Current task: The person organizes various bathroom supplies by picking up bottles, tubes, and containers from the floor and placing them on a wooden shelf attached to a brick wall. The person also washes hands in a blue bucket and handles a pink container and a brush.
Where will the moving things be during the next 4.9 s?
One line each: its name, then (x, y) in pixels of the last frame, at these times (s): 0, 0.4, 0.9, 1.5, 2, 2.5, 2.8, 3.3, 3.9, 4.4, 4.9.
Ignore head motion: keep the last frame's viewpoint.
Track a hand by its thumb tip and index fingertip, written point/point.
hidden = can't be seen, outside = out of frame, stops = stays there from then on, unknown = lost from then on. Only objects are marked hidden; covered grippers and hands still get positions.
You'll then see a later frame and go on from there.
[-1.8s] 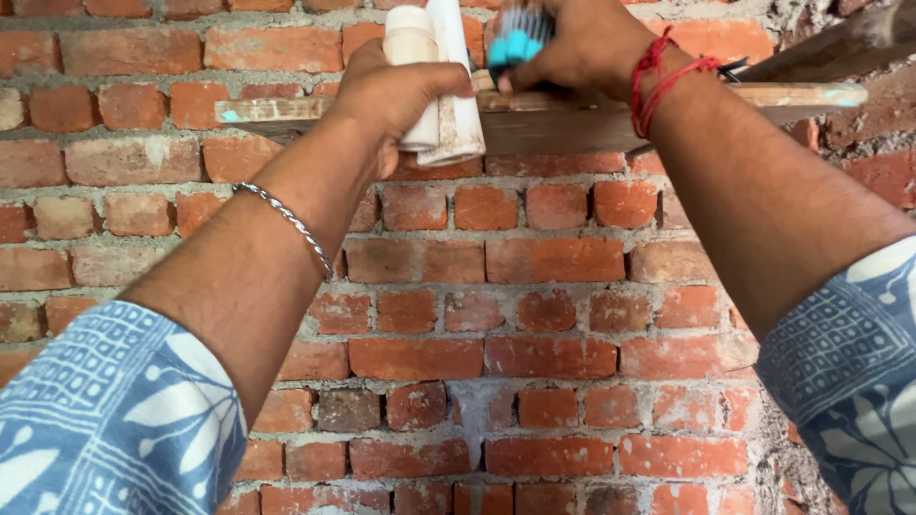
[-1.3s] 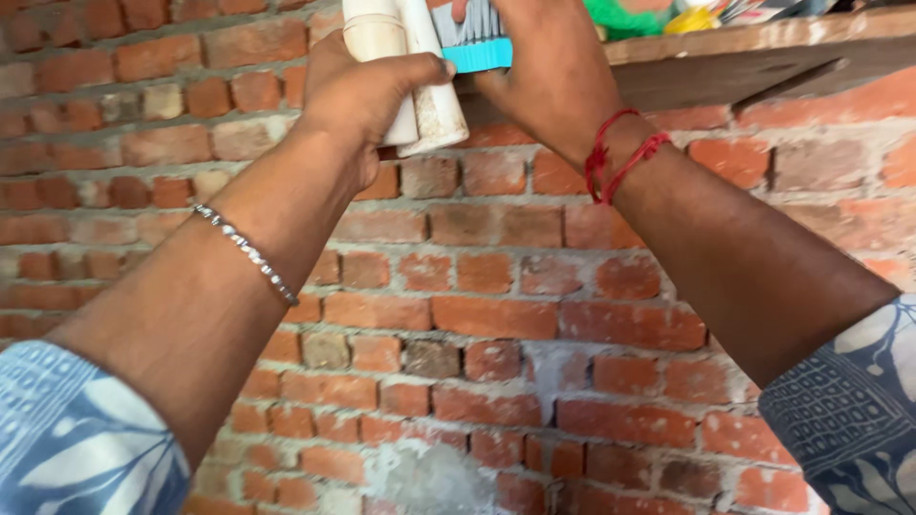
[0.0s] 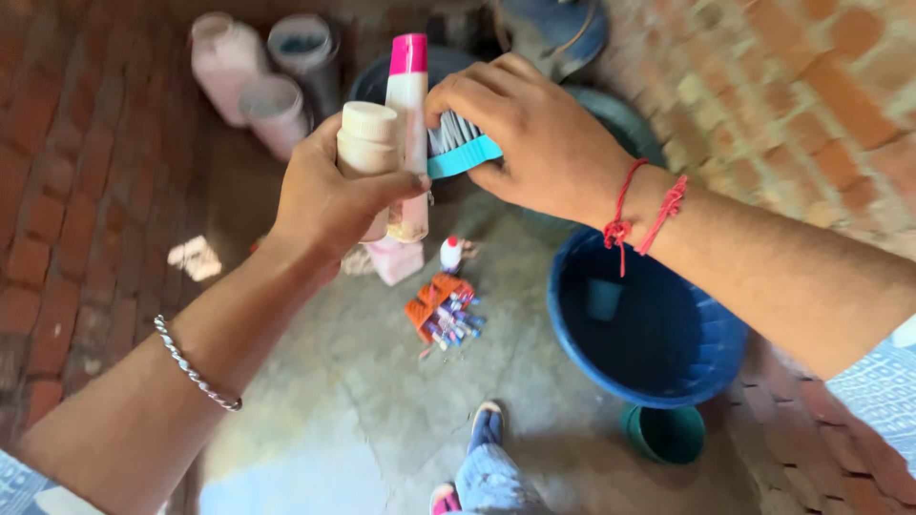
small cream bottle: (368, 160) (323, 265) (343, 278) (356, 263) (359, 269) (380, 279) (373, 267) (369, 248) (362, 260) hidden hidden
white bottle with pink cap: (408, 136) (328, 229) (340, 237) (346, 216) (353, 223) (354, 212) (354, 212) (354, 212) (354, 212) (354, 212) hidden
blue scrub brush: (461, 146) (364, 252) (360, 261) (346, 204) stops
left hand: (420, 185)/(395, 137) (349, 282)/(335, 257) (356, 282)/(346, 271) (366, 269)/(355, 258) (365, 276)/(358, 262) (371, 277)/(370, 270) (378, 278)/(373, 269) (377, 270)/(367, 255) (364, 268)/(364, 256) (358, 240)/(356, 228) (360, 202)/(359, 186)
right hand: (470, 157)/(434, 117) (359, 273)/(355, 240) (362, 275)/(360, 263) (367, 248)/(363, 242) (373, 255)/(366, 246) (381, 254)/(375, 248) (378, 264)/(378, 259) (374, 259)/(372, 246) (368, 256)/(362, 251) (362, 236)/(359, 228) (367, 200)/(363, 189)

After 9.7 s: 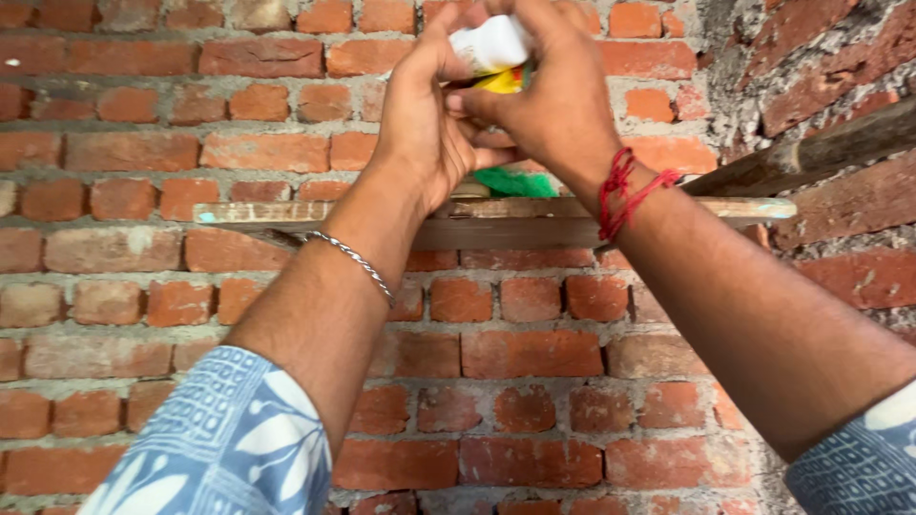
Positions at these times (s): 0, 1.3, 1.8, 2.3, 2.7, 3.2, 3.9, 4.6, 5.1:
white tube: (490, 44) (318, 99) (316, 114) (325, 116) (327, 120) (327, 118) (290, 153) (155, 486) outside
bunch of yellow and white sachets: hidden (392, 181) (383, 182) (384, 185) (384, 191) (389, 187) (365, 215) outside outside
green mesh scrubber: (515, 183) hidden hidden (522, 178) (579, 176) (479, 190) (539, 182) (395, 431) outside
round peach jar: (469, 189) (469, 189) (469, 189) (469, 189) (441, 189) (437, 180) (428, 162) (352, 476) outside
left hand: (467, 40)/(484, 27) (394, 110)/(357, 88) (385, 105)/(354, 103) (389, 108)/(358, 106) (387, 112)/(353, 108) (389, 115)/(357, 110) (354, 135)/(317, 130) (248, 441)/(201, 412) outside
right hand: (468, 103)/(491, 21) (454, 185)/(468, 161) (455, 177)/(460, 151) (440, 175)/(469, 153) (442, 207)/(457, 178) (422, 186)/(454, 155) (390, 175)/(413, 117) (313, 495)/(315, 382) outside

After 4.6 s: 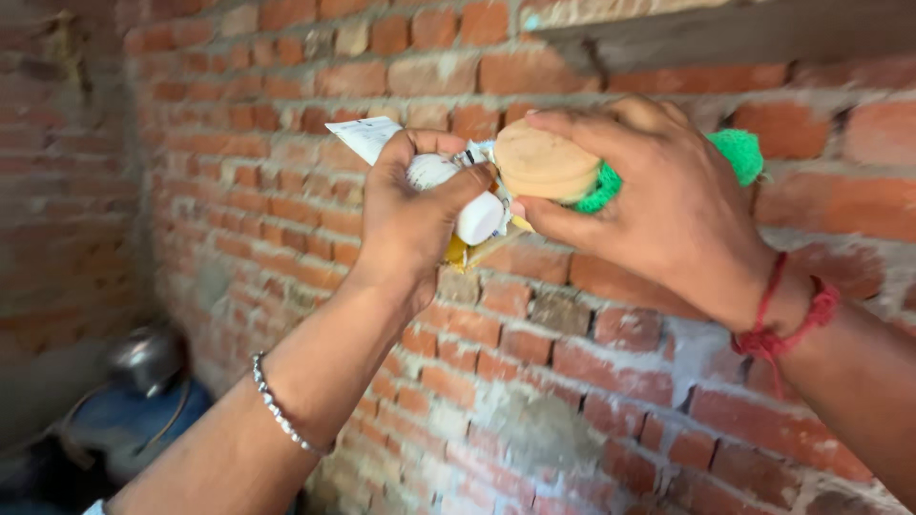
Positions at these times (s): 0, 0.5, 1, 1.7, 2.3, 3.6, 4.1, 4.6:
white tube: (426, 172) (288, 337) hidden hidden hidden outside hidden hidden
bunch of yellow and white sachets: (471, 243) (355, 361) outside hidden hidden outside stops
green mesh scrubber: (615, 182) (521, 262) (262, 497) outside hidden outside stops
round peach jar: (545, 169) (446, 266) outside hidden hidden outside outside outside
left hand: (489, 168)/(459, 142) (376, 270)/(347, 249) outside unknown
right hand: (533, 215)/(540, 119) (453, 315)/(447, 245) outside unknown

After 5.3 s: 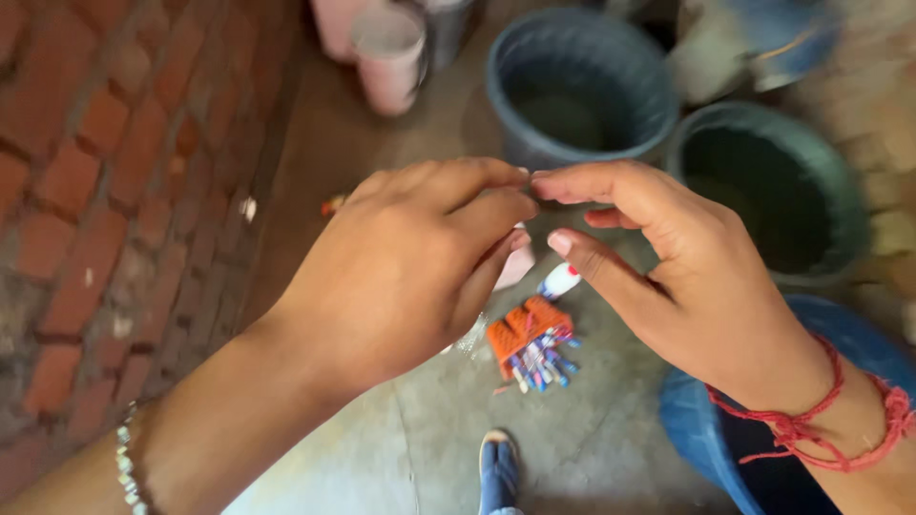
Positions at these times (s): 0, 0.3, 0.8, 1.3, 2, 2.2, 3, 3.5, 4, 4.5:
left hand: (513, 247)/(522, 216) outside unknown
right hand: (563, 241)/(551, 185) outside unknown

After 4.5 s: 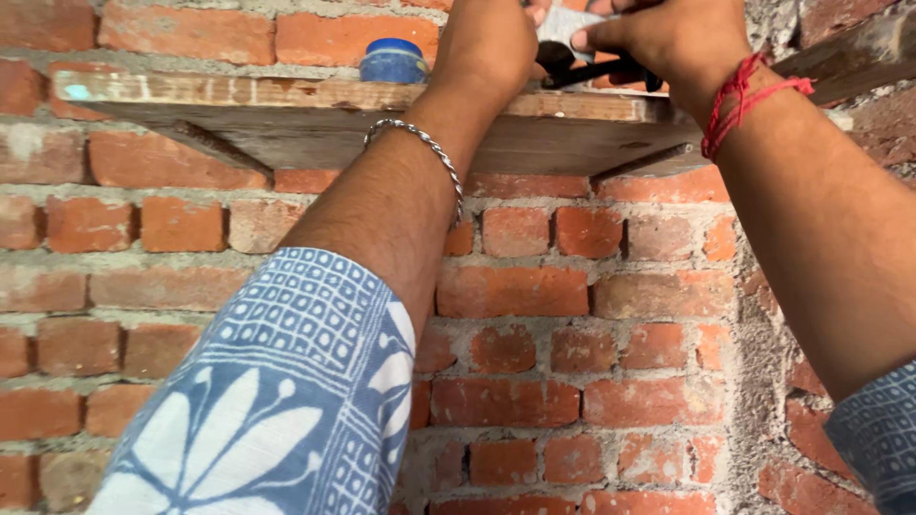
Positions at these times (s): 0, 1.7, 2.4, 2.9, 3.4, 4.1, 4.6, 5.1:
grey soap dish with green soap: (570, 29) (259, 366) hidden hidden hidden hidden hidden hidden
left hand: (530, 23)/(524, 34) (22, 296)/outside unknown

